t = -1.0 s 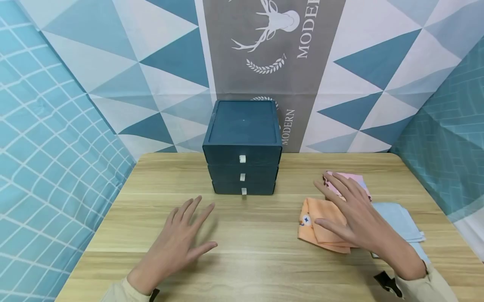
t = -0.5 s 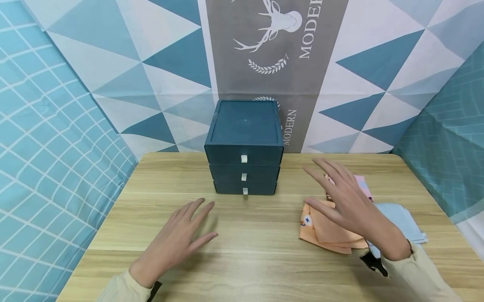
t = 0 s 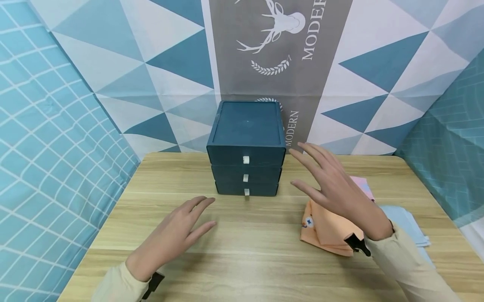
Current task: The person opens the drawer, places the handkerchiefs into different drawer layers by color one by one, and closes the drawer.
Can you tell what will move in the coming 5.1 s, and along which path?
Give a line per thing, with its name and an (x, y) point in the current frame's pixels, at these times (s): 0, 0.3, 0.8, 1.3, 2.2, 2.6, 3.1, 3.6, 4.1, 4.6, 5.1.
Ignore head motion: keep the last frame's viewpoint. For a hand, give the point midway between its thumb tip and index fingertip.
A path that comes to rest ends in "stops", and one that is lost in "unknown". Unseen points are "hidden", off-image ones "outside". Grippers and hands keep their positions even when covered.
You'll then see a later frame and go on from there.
dark teal drawer with white tab: (247, 156) (247, 156) (247, 156) (247, 156) (246, 156) (247, 156) (247, 159) (247, 163) (246, 166) (247, 169) (246, 174)
left hand: (210, 213) (213, 209) (219, 197) (233, 180) (250, 164) (249, 166) (249, 170) (249, 176) (249, 182) (249, 189) (249, 198)
right hand: (289, 168) (286, 160) (281, 148) (272, 144) stops

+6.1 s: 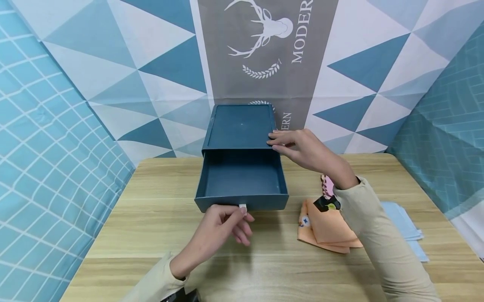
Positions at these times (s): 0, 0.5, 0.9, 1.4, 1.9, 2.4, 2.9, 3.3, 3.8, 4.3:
orange folded handkerchief: (328, 226) (328, 226) (328, 226) (328, 226) (328, 226) (328, 226) (318, 229) (315, 224) (311, 223) (313, 220)
left hand: (246, 217) (247, 224) (246, 226) stops
right hand: (267, 146) (267, 146) (267, 146) (284, 141) (320, 170) (326, 212) (318, 228) (317, 217) (306, 204) (315, 204)

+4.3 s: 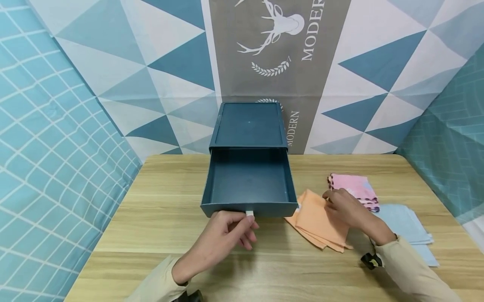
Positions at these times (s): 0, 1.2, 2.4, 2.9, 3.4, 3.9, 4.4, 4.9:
dark teal drawer with white tab: (250, 187) (250, 187) (249, 188) (249, 188) (249, 188) (249, 189) (249, 194) (249, 206)
orange folded handkerchief: (321, 221) (338, 204) (347, 175) (343, 157) (327, 146) (293, 148) (260, 156) (250, 175)
right hand: (322, 204) (338, 192) (361, 160) (365, 140) (350, 127) (307, 127) (267, 137) (245, 155)

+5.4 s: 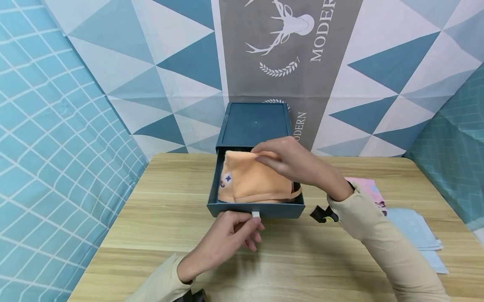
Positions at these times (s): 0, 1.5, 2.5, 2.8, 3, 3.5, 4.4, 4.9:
dark teal drawer with white tab: (256, 207) (255, 207) (256, 207) (255, 206) (256, 207) (254, 202) (252, 188) (255, 181)
left hand: (259, 228) (258, 228) (258, 228) (259, 227) (259, 226) (257, 219) (255, 204) (258, 196)
right hand: (250, 160) (254, 159) (282, 145) stops

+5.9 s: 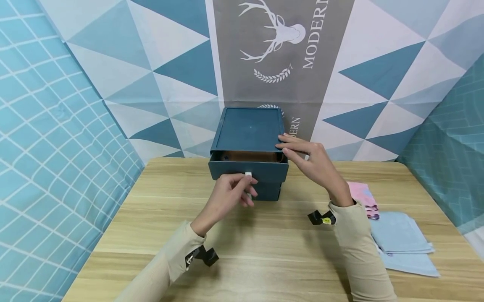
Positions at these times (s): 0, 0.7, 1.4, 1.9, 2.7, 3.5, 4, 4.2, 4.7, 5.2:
dark teal drawer with white tab: (248, 169) (249, 160) stops
dark teal drawer with white tab: (263, 186) (263, 186) (263, 186) (263, 186) (253, 175) (254, 176) (255, 179) (256, 181) (255, 186) (255, 192)
left hand: (251, 181) (250, 170) (252, 172) (252, 196) (252, 184) (252, 186) (252, 189) (253, 193) (252, 204) (253, 216)

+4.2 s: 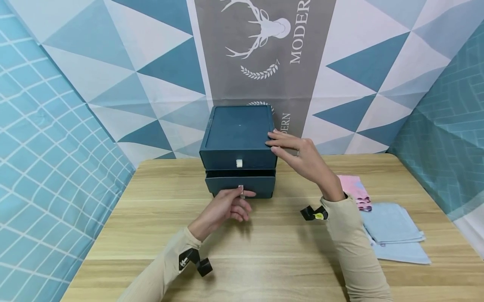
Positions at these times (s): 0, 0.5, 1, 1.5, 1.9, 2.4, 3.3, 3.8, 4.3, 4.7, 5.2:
dark teal drawer with white tab: (240, 182) (239, 188) (239, 195) (239, 200) (238, 203) (240, 206) (240, 204) (238, 202) (236, 203) (231, 205) (230, 206)
left hand: (245, 192) (245, 203) (246, 215) (247, 227) (248, 237) (248, 244) (251, 242) (247, 239) stops

